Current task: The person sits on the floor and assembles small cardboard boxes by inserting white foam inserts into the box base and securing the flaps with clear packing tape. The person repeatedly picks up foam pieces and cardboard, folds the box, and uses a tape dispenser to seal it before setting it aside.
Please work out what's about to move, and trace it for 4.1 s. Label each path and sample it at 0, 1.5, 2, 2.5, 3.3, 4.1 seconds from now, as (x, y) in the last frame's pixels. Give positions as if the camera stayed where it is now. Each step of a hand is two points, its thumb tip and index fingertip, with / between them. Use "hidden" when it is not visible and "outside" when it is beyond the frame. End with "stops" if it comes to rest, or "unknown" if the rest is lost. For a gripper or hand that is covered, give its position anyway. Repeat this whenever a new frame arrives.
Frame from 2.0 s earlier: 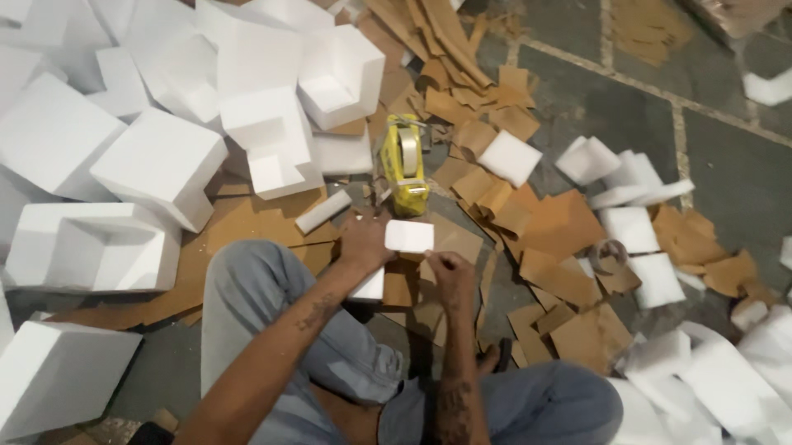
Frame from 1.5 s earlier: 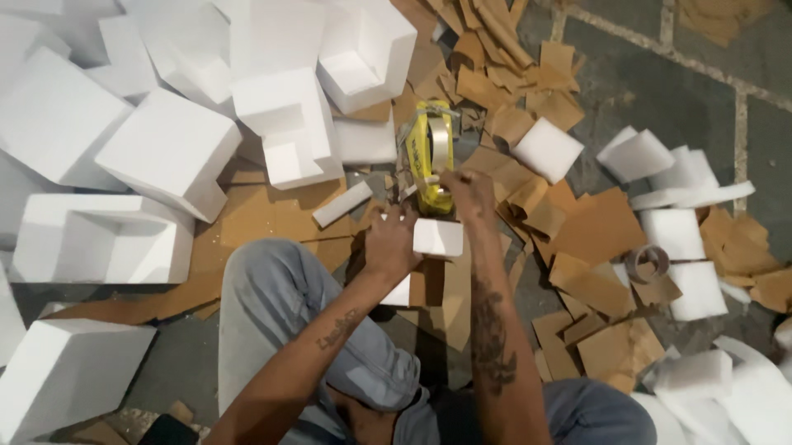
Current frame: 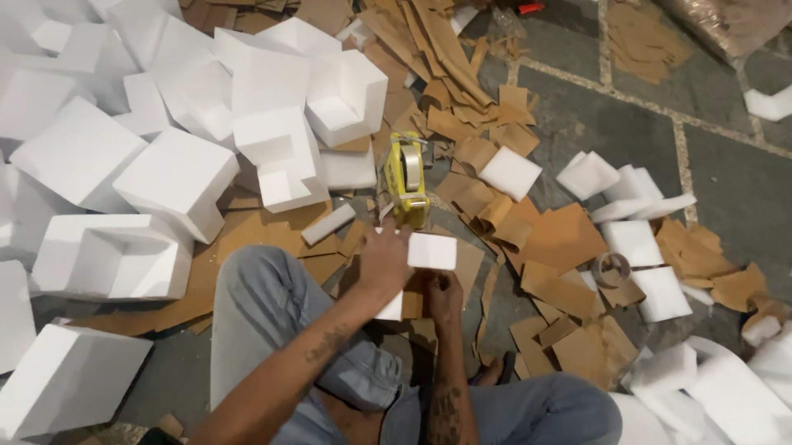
foam corner piece with brown cardboard cover: (415, 272) (427, 300) (426, 279) (413, 276) (416, 287) (416, 274)
left hand: (405, 268)/(405, 230) (410, 316)/(426, 280) (413, 279)/(391, 248) (429, 276)/(431, 219) (402, 260)/(412, 239) (414, 262)/(410, 234)
right hand: (432, 275)/(432, 268) (455, 262)/(446, 270) (451, 277)/(461, 261) (431, 273)/(440, 245) (436, 276)/(443, 259) (436, 259)/(436, 245)

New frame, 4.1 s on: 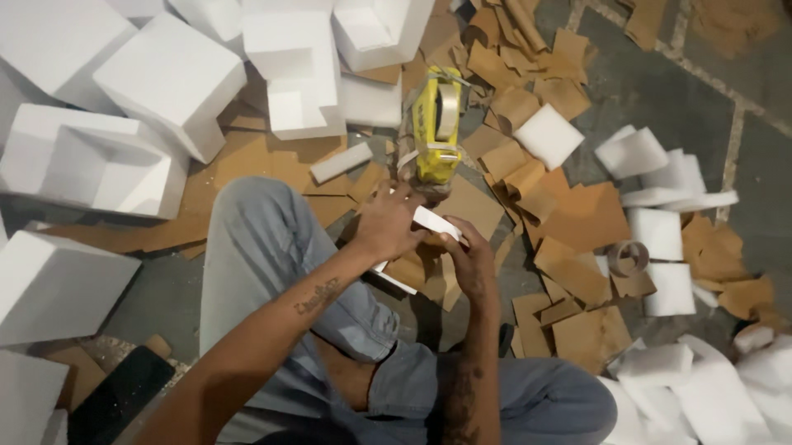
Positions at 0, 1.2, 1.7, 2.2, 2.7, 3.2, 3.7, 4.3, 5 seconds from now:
foam corner piece with brown cardboard cover: (418, 247) (423, 237) (421, 237) (421, 235) (414, 254) (432, 269) (429, 273) (423, 263) (415, 251)
left hand: (419, 234)/(420, 203) (430, 221)/(425, 197) (430, 225)/(427, 197) (429, 225)/(423, 197) (412, 277)/(420, 250) (408, 249)/(399, 224) (427, 252)/(465, 213) (420, 239)/(446, 206) (416, 236)/(427, 206)
right hand: (443, 235)/(445, 220) (441, 238)/(435, 251) (472, 236)/(474, 234) (443, 188)/(436, 192) (456, 235)/(440, 243) (449, 276)/(479, 248) (442, 285)/(473, 236) (443, 267)/(465, 229) (468, 156)/(467, 154)

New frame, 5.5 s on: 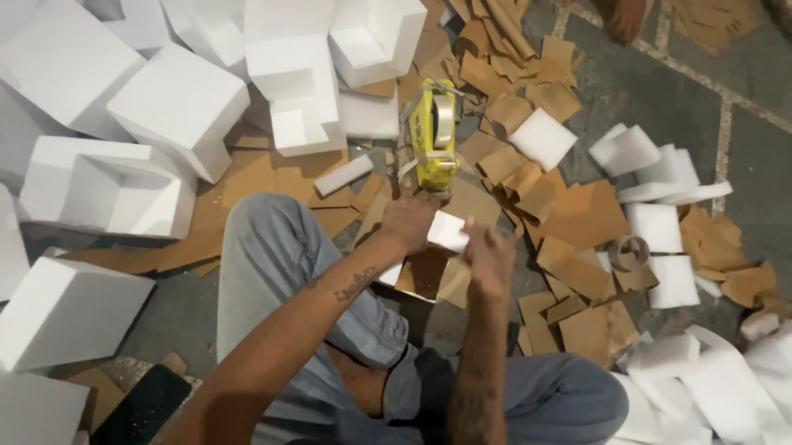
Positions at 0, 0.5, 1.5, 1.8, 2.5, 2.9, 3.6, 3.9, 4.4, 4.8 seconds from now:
foam corner piece with brown cardboard cover: (422, 252) (429, 255) (430, 258) (440, 270) (475, 263) (520, 251) (480, 237) (490, 240) (449, 255) (439, 248)
left hand: (434, 241)/(437, 203) (426, 228)/(433, 209) (428, 248)/(434, 209) (417, 274)/(436, 243) (447, 336)/(449, 297) (465, 271)/(463, 223) (444, 298)/(455, 256) (465, 296)/(512, 246) (430, 295)/(448, 249) (419, 285)/(441, 241)
right hand: (470, 223)/(464, 238) (446, 266)/(452, 276) (442, 208)/(450, 208) (461, 229)/(471, 242) (501, 282)/(509, 256) (495, 304)/(533, 258) (494, 288)/(527, 261) (489, 287)/(521, 265) (487, 286)/(505, 266) (495, 277)/(504, 265)

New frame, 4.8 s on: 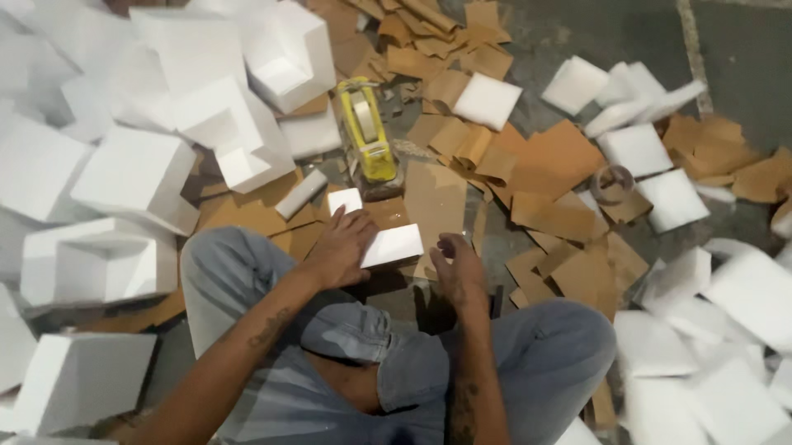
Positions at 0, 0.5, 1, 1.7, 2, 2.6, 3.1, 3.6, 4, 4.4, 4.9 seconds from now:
foam corner piece with brown cardboard cover: (375, 237) (375, 238) (374, 238) (382, 244) (380, 244) (378, 238) (378, 235) (379, 238) (391, 257) (402, 272) (402, 269)
left hand: (366, 276)/(375, 230) (377, 280)/(383, 237) (376, 274)/(380, 237) (380, 279)/(383, 235) (379, 281)/(382, 238) (382, 280)/(384, 236) (382, 276)/(385, 235) (384, 279)/(388, 239) (396, 295)/(403, 274) (409, 318)/(416, 288) (415, 310)/(418, 285)
right hand: (434, 250)/(444, 237) (401, 149)/(405, 153) (384, 149)/(395, 166) (412, 274)/(426, 284) (402, 277)/(409, 274) (419, 205)/(425, 202) (391, 170)/(389, 174) (428, 179)/(439, 179) (449, 218)/(449, 218) (452, 256)/(450, 256) (496, 283)/(467, 266)

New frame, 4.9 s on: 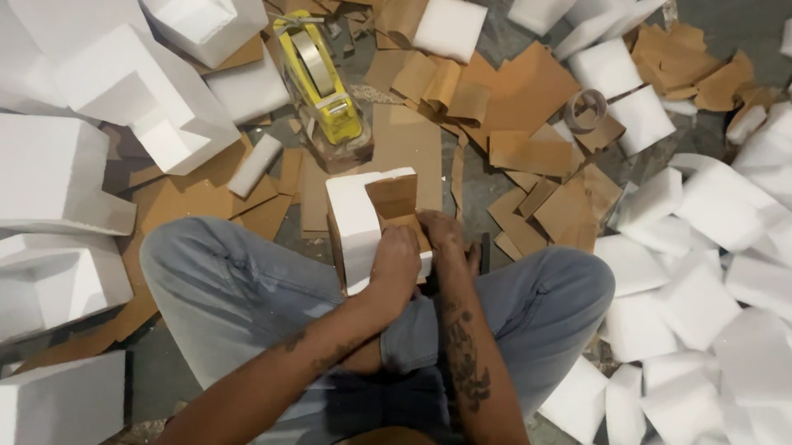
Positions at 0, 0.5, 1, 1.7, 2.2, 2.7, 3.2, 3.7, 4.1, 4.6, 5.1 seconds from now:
foam corner piece with brown cardboard cover: (376, 229) (369, 228) (339, 236) (312, 273) (322, 235) (330, 257) (340, 230) (339, 200) (350, 191) stops
left hand: (396, 271)/(395, 245) (404, 285)/(400, 237) (394, 326)/(365, 238) (375, 388)/(372, 275) (359, 313)/(300, 244) (242, 238)/(279, 234) (253, 207)/(288, 190) (312, 181)/(282, 156) (329, 172)/(296, 152) stops
right hand: (472, 231)/(441, 216) (410, 219)/(399, 222) (412, 209)/(393, 200) (389, 235)/(368, 224) (435, 224)/(388, 209) (422, 216)/(393, 194) (398, 222)/(381, 215) (408, 160)/(406, 162) (340, 83)/(349, 93) (348, 148)/(351, 165) (355, 185)/(381, 179)

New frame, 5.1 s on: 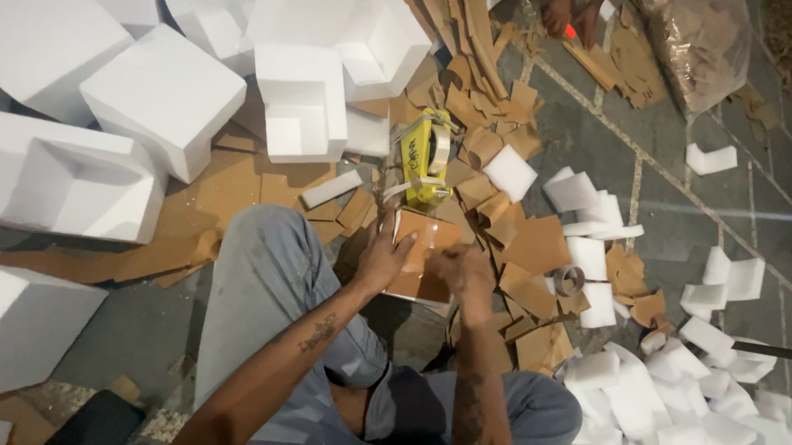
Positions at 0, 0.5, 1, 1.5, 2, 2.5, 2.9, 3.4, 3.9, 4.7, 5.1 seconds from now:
foam corner piece with brown cardboard cover: (423, 256) (424, 256) (423, 261) (435, 262) (435, 266) (431, 299) (353, 339) hidden hidden hidden hidden
white foam corner block: outside outside outside outside outside outside outside outside outside (150, 274) outside
left hand: (415, 235)/(389, 197) (417, 237)/(391, 200) (415, 242)/(396, 208) (428, 241)/(416, 206) (424, 243)/(409, 210) (436, 310)/(434, 260) (331, 338)/(293, 270) outside outside (130, 216)/(96, 211) (40, 148)/outside
right hand: (427, 255)/(444, 259) (434, 200)/(433, 203) (436, 207)/(438, 213) (454, 212)/(448, 218) (450, 207)/(442, 211) (467, 276)/(454, 272) (481, 283)/(472, 279) (467, 293)/(458, 273) outside (258, 424)/(225, 413) (542, 354)/(527, 328)

